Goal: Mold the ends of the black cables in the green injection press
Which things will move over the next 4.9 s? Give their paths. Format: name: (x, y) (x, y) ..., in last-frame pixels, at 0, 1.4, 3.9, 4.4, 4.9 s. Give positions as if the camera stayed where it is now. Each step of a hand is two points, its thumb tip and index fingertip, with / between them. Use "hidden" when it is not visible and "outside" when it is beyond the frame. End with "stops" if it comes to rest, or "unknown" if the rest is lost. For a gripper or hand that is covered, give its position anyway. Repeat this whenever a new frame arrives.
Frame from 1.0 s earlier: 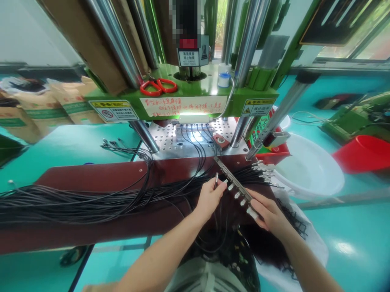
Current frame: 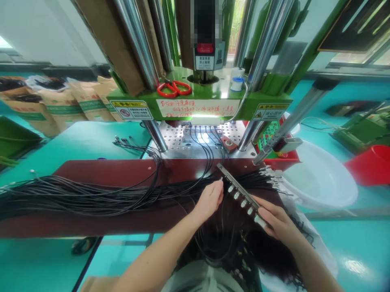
metal connector holder bar: (241, 193) (236, 169) (216, 166) stops
metal connector holder bar: hidden hidden hidden (208, 131) (197, 138)
bunch of black cables: (207, 154) (207, 154) (210, 151) (221, 165) (199, 208)
bunch of black cables: (230, 217) (231, 190) (221, 182) stops
left hand: (222, 181)/(220, 195) (217, 204)/(218, 208) (208, 136)/(211, 133) (221, 146)/(226, 149) (206, 209)/(207, 221)
right hand: (257, 206)/(247, 195) (254, 176)/(248, 173) unknown

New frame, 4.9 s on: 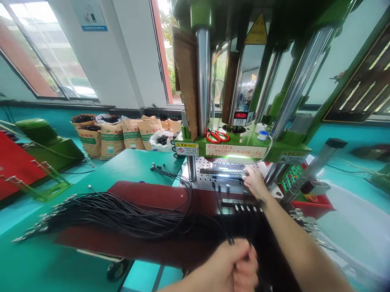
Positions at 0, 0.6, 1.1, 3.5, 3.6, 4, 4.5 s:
metal connector holder bar: (242, 203) (242, 203) (247, 204) (228, 170) (228, 171) hidden hidden
metal connector holder bar: (224, 173) (240, 188) (238, 191) hidden hidden hidden hidden
bunch of black cables: (238, 243) (139, 174) (160, 176) (171, 176) stops
bunch of black cables: (245, 222) (245, 222) (249, 226) (233, 195) stops
left hand: (248, 243)/(249, 257) (142, 166)/(141, 170) (169, 171)/(164, 179) unknown
right hand: (245, 166)/(246, 169) (259, 190)/(258, 188) (273, 203)/(261, 200) (240, 169)/(238, 169) (240, 169)/(239, 169) (237, 171)/(236, 168) (235, 168)/(233, 169)

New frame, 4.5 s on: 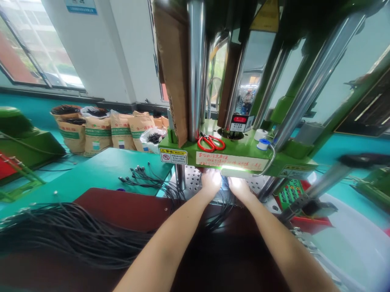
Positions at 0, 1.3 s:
right hand: (230, 177)/(228, 177) (222, 173)/(222, 173)

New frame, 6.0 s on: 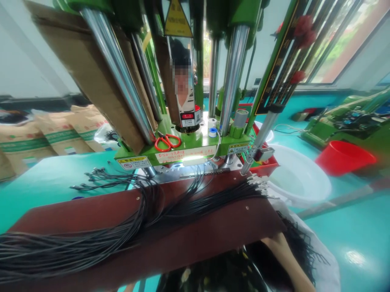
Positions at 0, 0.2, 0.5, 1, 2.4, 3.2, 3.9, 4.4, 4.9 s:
single black cable with metal plug: hidden hidden (270, 201) (281, 190) (245, 198) (247, 200) (239, 185) hidden hidden
right hand: (258, 231)/(260, 225) (259, 232)/(259, 222) (278, 208)/(273, 203) (291, 192)/(291, 194) (251, 201)/(248, 204) (253, 203)/(254, 209) (276, 223)/(271, 227) unknown

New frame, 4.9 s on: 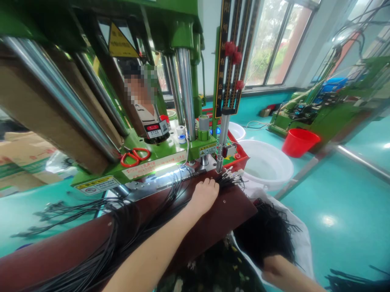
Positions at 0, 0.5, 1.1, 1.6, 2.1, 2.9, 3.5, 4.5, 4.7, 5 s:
bunch of black cables: (218, 184) (213, 181) (223, 185) (225, 185) (227, 187) (230, 196) (223, 224) (206, 211) (196, 214) (194, 216)
left hand: (214, 189)/(216, 188) (212, 180)/(212, 180) (220, 188)/(221, 189) (223, 191)/(221, 191) (223, 191)/(222, 194) (226, 201)/(229, 194) (230, 217)/(234, 225) (208, 198)/(212, 205) (197, 199)/(200, 207) (196, 203)/(199, 210)
right hand: (267, 273)/(270, 281) (230, 237)/(228, 244) (236, 182)/(234, 180) (244, 178)/(248, 181) (237, 182)/(237, 179) (245, 179)/(241, 174) (221, 202)/(209, 196) (201, 186)/(191, 184) (202, 176)/(196, 170) (202, 180)/(198, 179)

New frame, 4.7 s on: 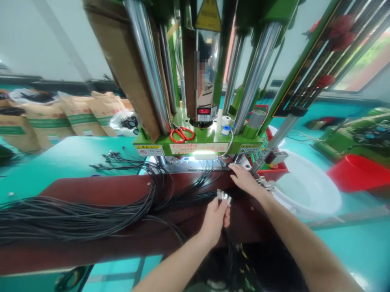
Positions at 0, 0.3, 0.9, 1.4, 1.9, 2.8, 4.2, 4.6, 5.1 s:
metal connector holder bar: hidden hidden (239, 192) (240, 190) (242, 193) (243, 195) (237, 198) (234, 198) (232, 201)
bunch of black cables: (223, 211) (221, 212) (236, 215) (237, 215) (232, 213) (224, 210) (227, 225) (226, 228) (225, 228)
left hand: (228, 197)/(228, 205) (226, 200)/(226, 208) (248, 212)/(243, 215) (244, 208)/(241, 212) unknown
right hand: (233, 174)/(227, 166) (232, 178)/(228, 176) (252, 205)/(250, 217) (250, 208)/(243, 202) (252, 208)/(245, 200) (252, 208)/(248, 199) (248, 213)/(242, 202) (247, 214)/(241, 202) (246, 215)/(239, 204)

